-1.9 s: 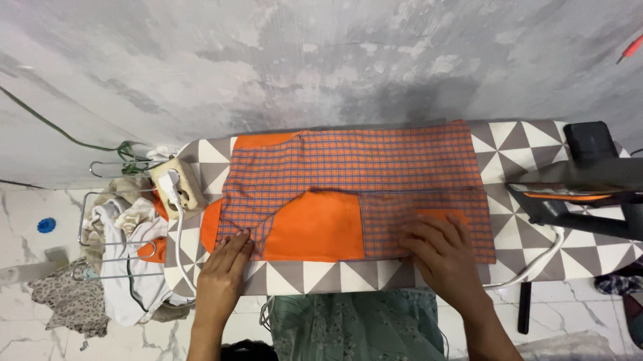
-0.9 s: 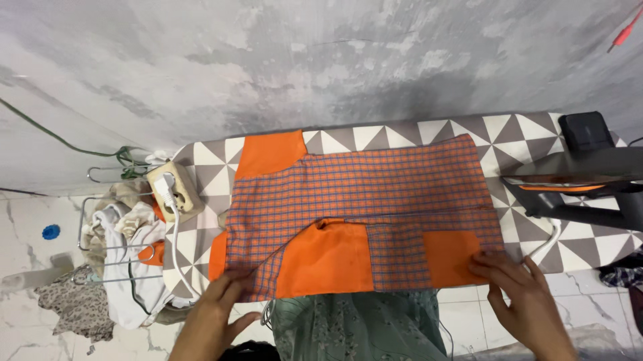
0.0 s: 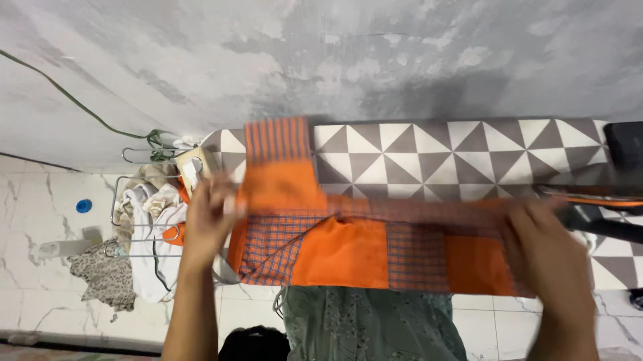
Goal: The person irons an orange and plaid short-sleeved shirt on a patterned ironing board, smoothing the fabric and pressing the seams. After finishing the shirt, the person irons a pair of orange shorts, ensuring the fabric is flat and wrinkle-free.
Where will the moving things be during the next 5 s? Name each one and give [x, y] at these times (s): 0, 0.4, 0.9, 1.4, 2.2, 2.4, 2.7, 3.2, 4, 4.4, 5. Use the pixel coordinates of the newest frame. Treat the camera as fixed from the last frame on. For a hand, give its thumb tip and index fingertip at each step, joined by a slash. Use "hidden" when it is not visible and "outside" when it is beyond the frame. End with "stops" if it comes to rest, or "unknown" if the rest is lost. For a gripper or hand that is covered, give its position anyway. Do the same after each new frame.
orange and plaid shirt: [377, 236] [381, 252] [386, 245] [376, 247] [371, 240] [369, 240] [371, 235] stops
left hand: [243, 209]/[228, 180] [250, 251]/[240, 225] [250, 217]/[244, 195] [258, 216]/[249, 194] [259, 195]/[230, 165] [255, 187]/[221, 160] [261, 171]/[232, 150] [257, 175]/[231, 153] [263, 169]/[256, 168] [291, 184]/[284, 155] [365, 219]/[369, 188]
right hand: [506, 228]/[509, 214] [426, 256]/[418, 229] [308, 226]/[302, 211] [359, 343]/[337, 313] [508, 246]/[521, 229] [503, 244]/[527, 222] [502, 247]/[527, 225] [481, 276]/[487, 266] [481, 221]/[480, 208] [472, 251]/[492, 224] [620, 288]/outside

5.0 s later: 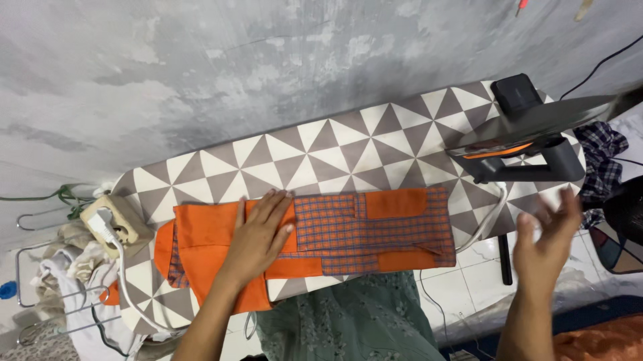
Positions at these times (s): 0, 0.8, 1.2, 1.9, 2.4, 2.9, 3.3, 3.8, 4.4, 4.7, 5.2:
orange and plaid shirt: [309, 237] [300, 212] [291, 216] stops
black and orange iron: [520, 152] [524, 123] [385, 152] [411, 146] [384, 159] [335, 183] [353, 170] [365, 164] [339, 182] [341, 183] [410, 166]
left hand: [293, 227]/[290, 195] [314, 172]/[304, 171] [264, 199]/[253, 186] [263, 202]/[248, 188] [245, 198]/[244, 198] [253, 200]/[244, 202] stops
right hand: [525, 218]/[566, 197] [562, 120]/[565, 123] [354, 147]/[381, 128] [382, 127]/[409, 109] [352, 163]/[375, 135] [303, 189]/[320, 164] [318, 172]/[337, 150] [339, 178]/[355, 152] [312, 203]/[320, 175] [325, 216]/[323, 187] [382, 179]/[397, 157]

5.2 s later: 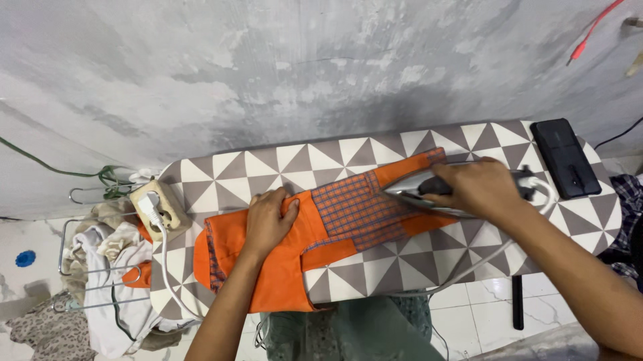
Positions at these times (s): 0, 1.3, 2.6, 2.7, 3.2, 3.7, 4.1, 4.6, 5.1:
black and orange iron: [454, 191] [470, 180] [274, 210] [274, 210] [265, 207] [262, 202] [259, 213] stops
left hand: [296, 202]/[288, 204] [255, 217]/[244, 202] [210, 244]/[195, 242] [215, 250]/[198, 242] [235, 263]/[218, 254] [235, 261]/[218, 255] [232, 261]/[214, 262] [233, 263]/[218, 267] [235, 263]/[219, 264]
right hand: [426, 199]/[442, 180] [442, 159]/[472, 145] [253, 230]/[260, 199] [251, 228]/[259, 197] [236, 219]/[244, 190] [235, 216]/[243, 186] [242, 240]/[240, 206] [229, 230]/[233, 197] [232, 226]/[242, 197]

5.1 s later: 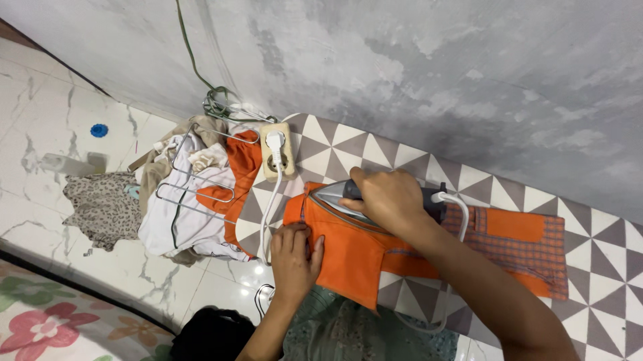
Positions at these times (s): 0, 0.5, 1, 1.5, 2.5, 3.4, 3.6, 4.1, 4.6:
orange and plaid shirt: [416, 251] [416, 251] [416, 251] [416, 251] [416, 251] [416, 251] [416, 251] [422, 245] [433, 257]
black and orange iron: [374, 203] [370, 202] [374, 197] [362, 198] [406, 219] outside outside outside outside
left hand: [321, 238]/[308, 232] [320, 239]/[309, 231] [318, 238]/[307, 234] [313, 237]/[298, 232] [313, 239]/[307, 222] [396, 252]/[398, 215] [390, 248]/[388, 208] [334, 196]/[328, 188] [344, 206]/[340, 185]
right hand: [341, 205]/[363, 183] [338, 201]/[362, 180] [342, 189]/[364, 167] [333, 217]/[342, 184] [370, 211]/[394, 186] outside outside outside outside

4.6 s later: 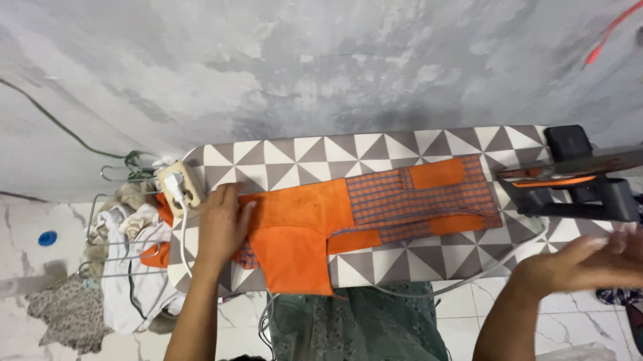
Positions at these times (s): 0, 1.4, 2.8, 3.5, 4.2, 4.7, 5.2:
orange and plaid shirt: [362, 212] [362, 208] [331, 216] stops
black and orange iron: [568, 186] [568, 186] [568, 186] [568, 186] [568, 186] [521, 154] [404, 175]
left hand: [253, 202]/[242, 186] [285, 210]/[284, 206] [384, 211]/[388, 196] [380, 213]/[351, 169] [388, 229]/[377, 180] [369, 228]/[357, 183] [362, 239]/[364, 230]
right hand: [590, 233]/[635, 243] [381, 190]/[393, 173] [416, 225]/[431, 202] [404, 230]/[402, 203] [625, 242]/outside [542, 145]/[567, 142] [374, 187]/[384, 162]

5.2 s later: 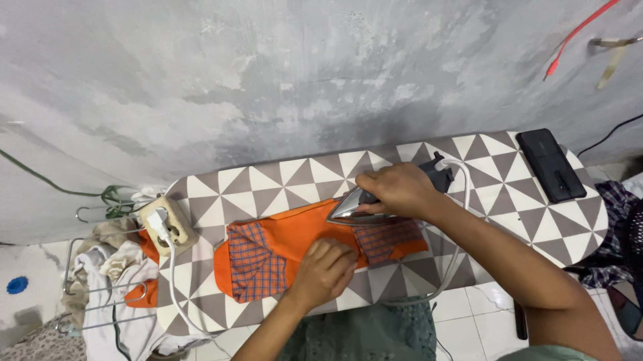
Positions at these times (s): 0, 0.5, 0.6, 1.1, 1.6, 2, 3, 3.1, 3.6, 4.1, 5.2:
black and orange iron: [387, 196] [394, 196] [401, 195] [439, 194] [411, 223] [429, 233] [446, 237] [462, 237] [520, 174] [520, 176] [520, 189]
left hand: [354, 264]/[355, 256] [350, 276]/[368, 263] [349, 278]/[367, 264] [350, 274]/[361, 261] [347, 201]/[357, 195] [345, 203]/[357, 196] [347, 202]/[357, 196] [346, 201]/[357, 195] [406, 258]/[406, 218] [377, 271]/[377, 249] [362, 211]/[359, 189]
right hand: [359, 212]/[367, 186] [364, 198]/[380, 176] [369, 196]/[384, 172] [405, 181]/[425, 163] [383, 236]/[394, 212] [402, 252]/[401, 224] [418, 261]/[420, 238] [432, 256]/[434, 232] [538, 149]/[550, 163] [560, 167]/[559, 172] [340, 312]/[344, 295]

